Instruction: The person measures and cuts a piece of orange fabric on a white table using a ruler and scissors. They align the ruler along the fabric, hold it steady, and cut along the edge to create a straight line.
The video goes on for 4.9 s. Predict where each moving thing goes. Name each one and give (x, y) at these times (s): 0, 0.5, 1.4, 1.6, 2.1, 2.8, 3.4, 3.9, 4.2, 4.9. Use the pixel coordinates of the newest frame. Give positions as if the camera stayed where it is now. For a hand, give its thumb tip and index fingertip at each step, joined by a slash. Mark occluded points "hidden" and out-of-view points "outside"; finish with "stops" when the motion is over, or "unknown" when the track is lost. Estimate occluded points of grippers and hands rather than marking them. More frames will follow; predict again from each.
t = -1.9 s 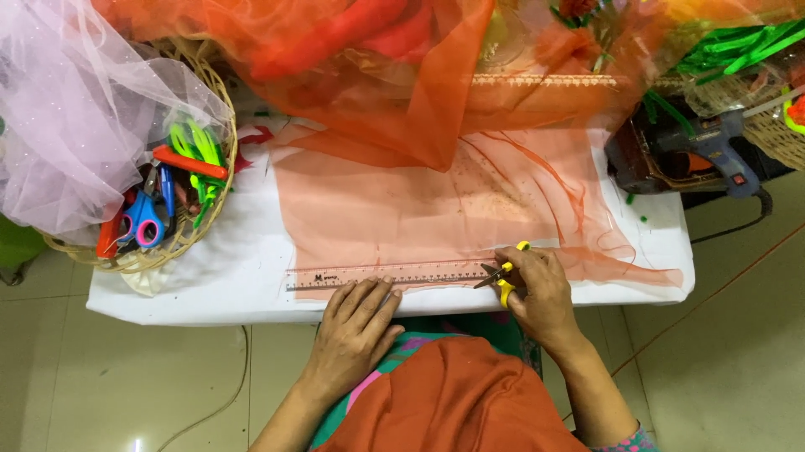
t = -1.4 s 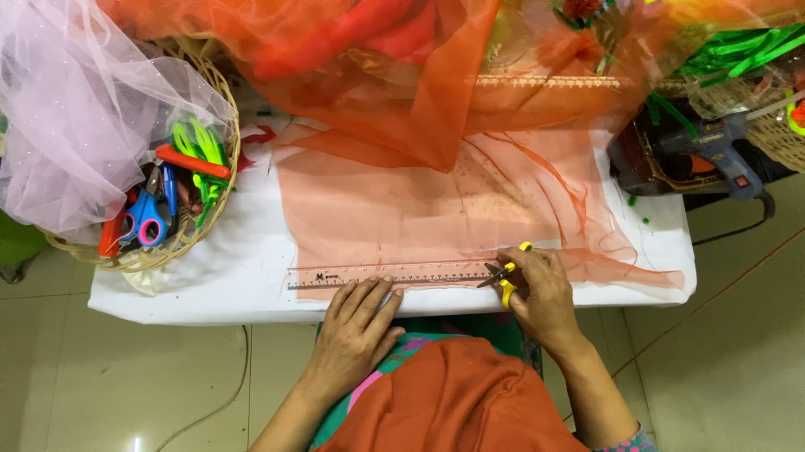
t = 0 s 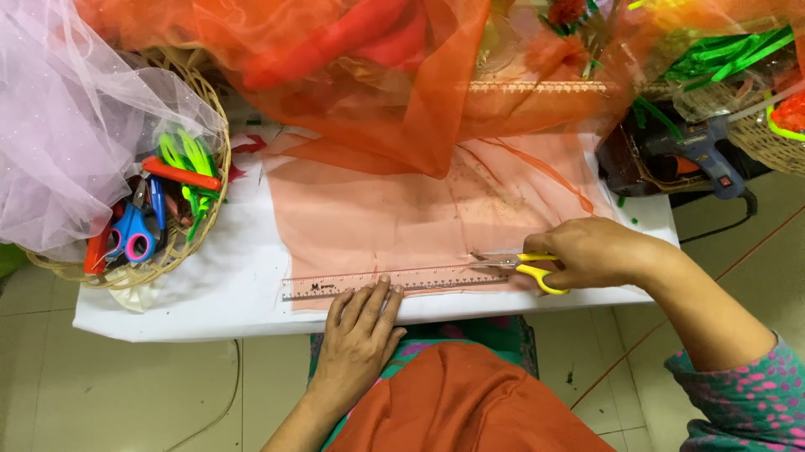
yellow-handled scissors: (521, 265) (506, 258) (497, 263) (497, 261) (487, 263) (476, 265) (466, 267) (456, 268) (455, 264) (443, 265)
right hand: (549, 279)/(553, 269) (533, 269)/(517, 262) (526, 274)/(526, 269) (528, 264)/(517, 267) (514, 278)/(504, 269) (504, 279)/(501, 273) (491, 280)/(496, 273) (485, 284)/(469, 273) (480, 271)/(482, 269) (469, 272)/(470, 268)

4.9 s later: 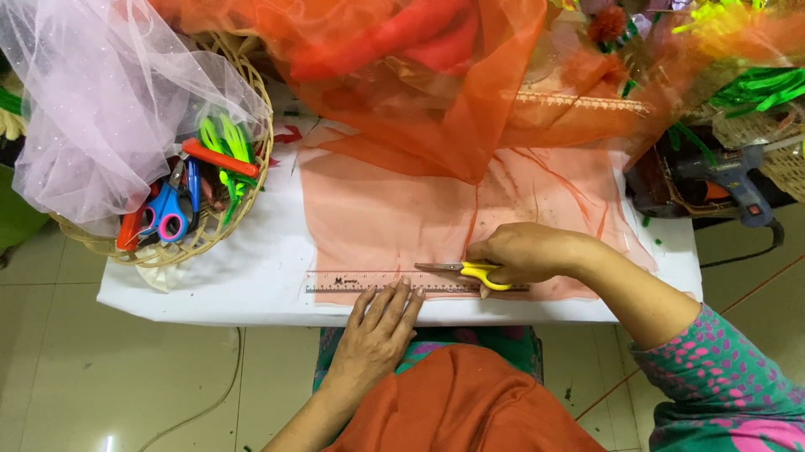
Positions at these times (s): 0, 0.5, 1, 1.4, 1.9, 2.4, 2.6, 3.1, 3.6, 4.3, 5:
yellow-handled scissors: (465, 270) (452, 272) (447, 274) (441, 273) (435, 272) (428, 271) (422, 271) (417, 270) (409, 268) (404, 272) (398, 273)
right hand: (492, 279)/(492, 275) (482, 289)/(472, 276) (476, 293)/(470, 279) (471, 288)/(465, 278) (464, 293)/(464, 277) (456, 285)/(450, 273) (449, 290)/(450, 274) (437, 287)/(443, 274) (438, 274)/(437, 269) (428, 289)/(434, 273) (429, 284)/(429, 276)

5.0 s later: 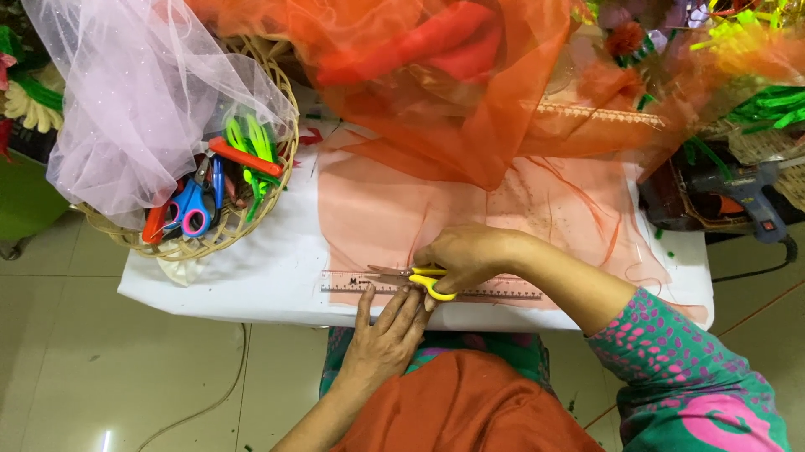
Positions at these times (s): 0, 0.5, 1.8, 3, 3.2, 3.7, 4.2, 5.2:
yellow-handled scissors: (413, 276) (412, 275) (395, 277) (372, 276) (368, 275) (359, 273) (449, 256) (530, 196)
clear plastic ruler: (431, 285) (430, 285) (431, 284) (430, 284) (429, 285) (429, 284) (438, 288) (461, 204)
left hand: (417, 322)/(432, 299) (416, 322)/(431, 298) (427, 339)/(421, 312) (423, 335)/(429, 299) (420, 329)/(429, 297) (418, 330)/(429, 298) (399, 311)/(414, 280) (389, 216)/(394, 211)
right hand: (443, 288)/(443, 280) (436, 289)/(436, 280) (414, 301)/(421, 278) (392, 299)/(407, 278) (387, 297)/(399, 276) (385, 290)/(392, 277) (472, 275)/(464, 265) (557, 188)/(557, 185)

